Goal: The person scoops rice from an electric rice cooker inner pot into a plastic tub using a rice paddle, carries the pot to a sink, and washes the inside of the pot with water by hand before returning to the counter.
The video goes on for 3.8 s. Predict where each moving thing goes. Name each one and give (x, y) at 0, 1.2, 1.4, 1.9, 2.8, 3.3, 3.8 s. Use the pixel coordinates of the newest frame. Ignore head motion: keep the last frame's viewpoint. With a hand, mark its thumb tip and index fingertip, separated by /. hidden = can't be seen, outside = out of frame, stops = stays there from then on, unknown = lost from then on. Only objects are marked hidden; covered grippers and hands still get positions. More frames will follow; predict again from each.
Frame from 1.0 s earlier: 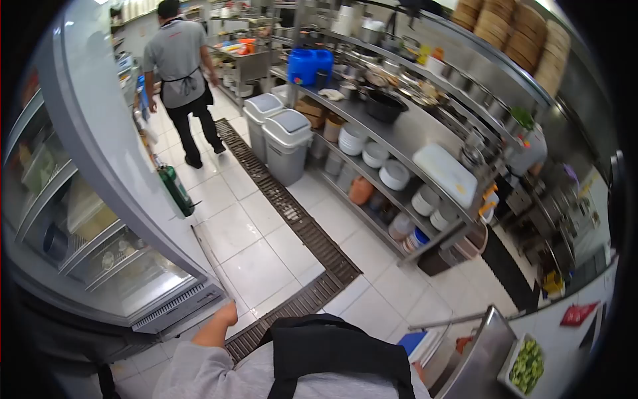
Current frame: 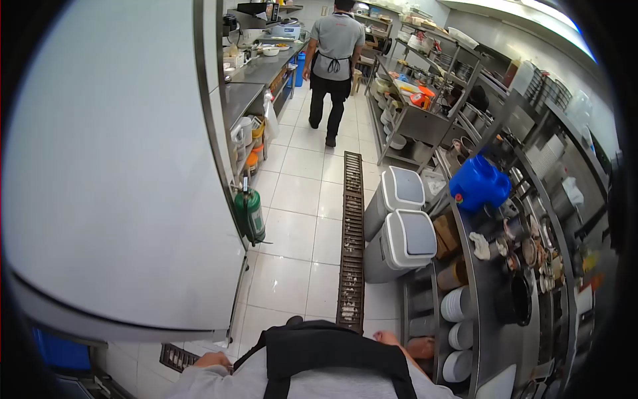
left hand: (234, 361)/(227, 356) (298, 174)/(295, 178) (298, 118)/(295, 116) (292, 127)/(289, 131) (309, 71)/(304, 72) (308, 71)/(304, 75) (305, 40)/(301, 39)
right hand: (374, 337)/(374, 338) (379, 158)/(379, 163) (372, 151)/(373, 155) (359, 107)/(361, 109) (352, 87)/(353, 89) (342, 68)/(342, 69) (345, 68)/(346, 69)

